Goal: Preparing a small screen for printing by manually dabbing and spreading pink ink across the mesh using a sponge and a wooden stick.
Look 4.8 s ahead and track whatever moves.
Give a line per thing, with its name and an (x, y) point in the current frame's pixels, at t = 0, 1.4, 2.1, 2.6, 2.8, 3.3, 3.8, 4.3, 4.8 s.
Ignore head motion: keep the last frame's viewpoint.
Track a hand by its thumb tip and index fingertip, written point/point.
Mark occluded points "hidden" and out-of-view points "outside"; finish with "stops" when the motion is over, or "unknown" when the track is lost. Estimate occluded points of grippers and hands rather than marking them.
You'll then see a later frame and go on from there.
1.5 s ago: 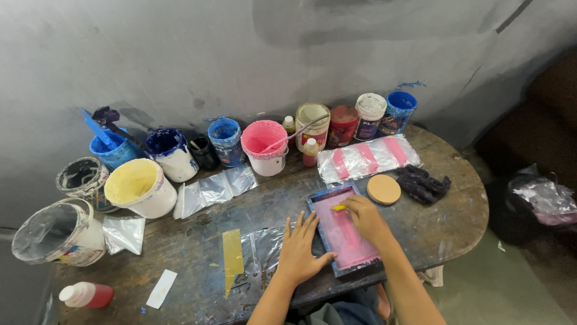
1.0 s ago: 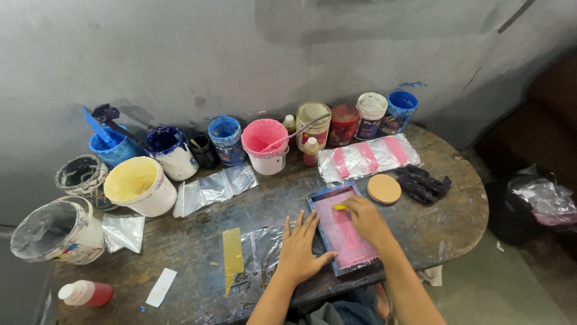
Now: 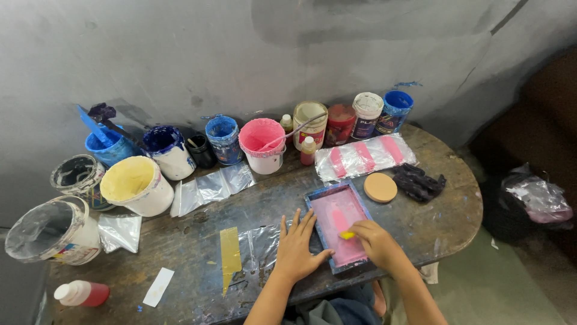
small yellow squeegee: (347, 235) (326, 216) (346, 257) (319, 198) (319, 200) (327, 225) (341, 251) (342, 212) (335, 200)
left hand: (335, 251)/(315, 216) (337, 257)/(316, 215) (338, 261)/(316, 215) (330, 247)/(317, 217) (329, 246)/(317, 216) (321, 234)/(317, 215) (327, 241)/(316, 215) stops
right hand: (361, 237)/(348, 232) (335, 216)/(325, 213) (352, 253)/(343, 258) (331, 200)/(322, 195) (330, 201)/(320, 197) (336, 226)/(327, 222) (353, 253)/(342, 249) (355, 210)/(343, 209) (337, 200)/(336, 201)

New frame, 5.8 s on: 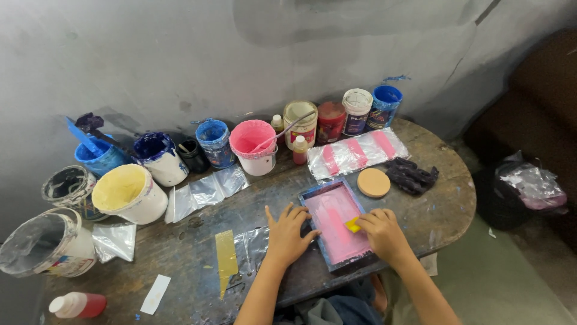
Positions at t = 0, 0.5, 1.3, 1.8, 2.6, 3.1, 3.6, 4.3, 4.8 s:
small yellow squeegee: (353, 225) (353, 239) (341, 219) (324, 196) (330, 211) (333, 221) (339, 231) (347, 250) (342, 200)
right hand: (365, 225)/(356, 224) (361, 243)/(352, 239) (347, 220)/(343, 219) (334, 197)/(323, 193) (342, 213)/(331, 209) (346, 221)/(335, 217) (355, 233)/(339, 227) (362, 248)/(347, 245) (351, 199)/(339, 206)

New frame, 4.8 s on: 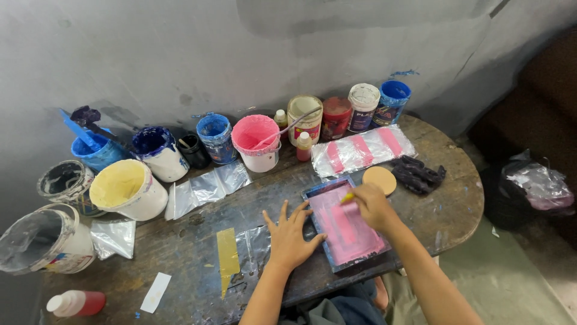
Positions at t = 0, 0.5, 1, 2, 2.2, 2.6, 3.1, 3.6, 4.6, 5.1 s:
small yellow squeegee: (347, 199) (341, 190) (350, 208) (369, 246) (363, 223) (336, 186) (317, 194) (320, 212) (341, 260) (342, 231)
left hand: (326, 235)/(311, 213) (326, 233)/(311, 212) (326, 233)/(311, 212) (326, 233)/(312, 212) (326, 233)/(312, 212) (325, 233)/(312, 212) (324, 234)/(312, 211) (309, 220)/(307, 202) (323, 231)/(310, 209) (324, 231)/(310, 209)
right hand: (356, 198)/(344, 205) (352, 189)/(341, 187) (360, 207)/(351, 207) (380, 244)/(368, 244) (373, 227)/(359, 231) (343, 191)/(333, 187) (324, 198)/(318, 196) (327, 213)/(318, 212) (360, 255)/(342, 257) (352, 234)/(341, 238)

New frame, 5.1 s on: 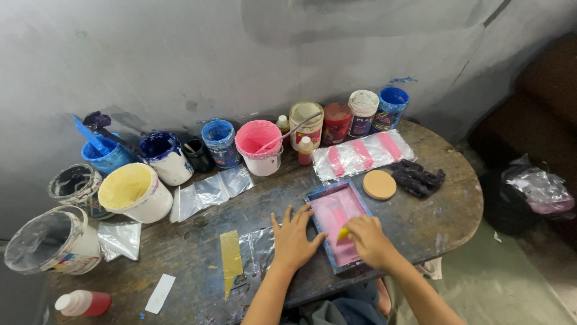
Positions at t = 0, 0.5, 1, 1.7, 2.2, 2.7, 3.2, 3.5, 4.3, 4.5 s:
small yellow squeegee: (343, 234) (330, 192) (334, 199) (339, 215) (348, 241) (358, 240) (339, 193) (348, 206) (360, 239) (358, 240)
right hand: (354, 237)/(343, 240) (339, 193)/(330, 190) (342, 196)/(335, 198) (349, 214)/(340, 214) (363, 240)/(350, 240) (370, 241)/(359, 243) (353, 191)/(339, 190) (359, 205)/(352, 204) (370, 244)/(361, 244) (367, 246)/(360, 250)

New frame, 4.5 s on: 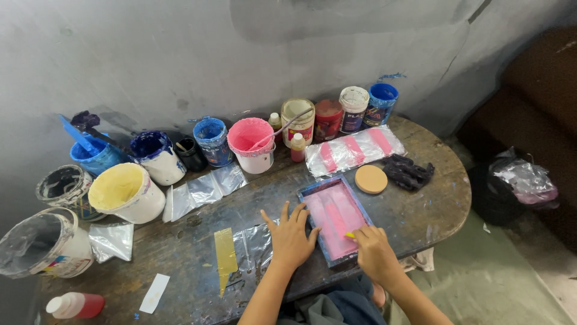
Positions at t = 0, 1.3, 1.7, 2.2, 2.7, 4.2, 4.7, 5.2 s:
small yellow squeegee: (351, 235) (314, 194) (317, 206) (330, 232) (343, 251) (337, 226) (345, 242) (350, 250)
left hand: (318, 227)/(308, 212) (336, 264)/(326, 255) (336, 271)/(325, 256) (334, 268)/(323, 255) (335, 268)/(322, 256) (327, 258)/(323, 252) stops
right hand: (360, 240)/(353, 244) (326, 196)/(317, 193) (321, 205)/(315, 207) (335, 234)/(330, 233) (354, 248)/(343, 252) (345, 225)/(340, 226) (355, 239)/(346, 243) (357, 247)/(351, 248)

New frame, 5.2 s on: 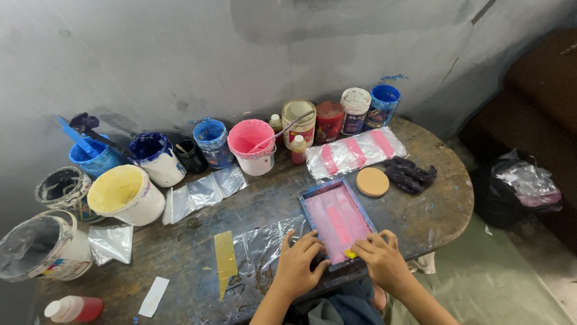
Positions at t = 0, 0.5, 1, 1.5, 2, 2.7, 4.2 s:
blue screen printing frame with pink mesh: (339, 223) (339, 223) (339, 223) (339, 223) (340, 224) (342, 221) (369, 205)
left hand: (329, 262)/(324, 255) (329, 262)/(324, 254) (321, 252)/(320, 239) (306, 240)/(302, 220) (306, 241)/(304, 219) (306, 240)/(305, 219) (318, 251)/(320, 232)
right hand: (359, 251)/(352, 252) (366, 258)/(354, 252) (385, 220)/(379, 212) (363, 210)/(363, 202) (361, 213)/(361, 210) (362, 211)/(360, 212) (395, 199)/(392, 200)

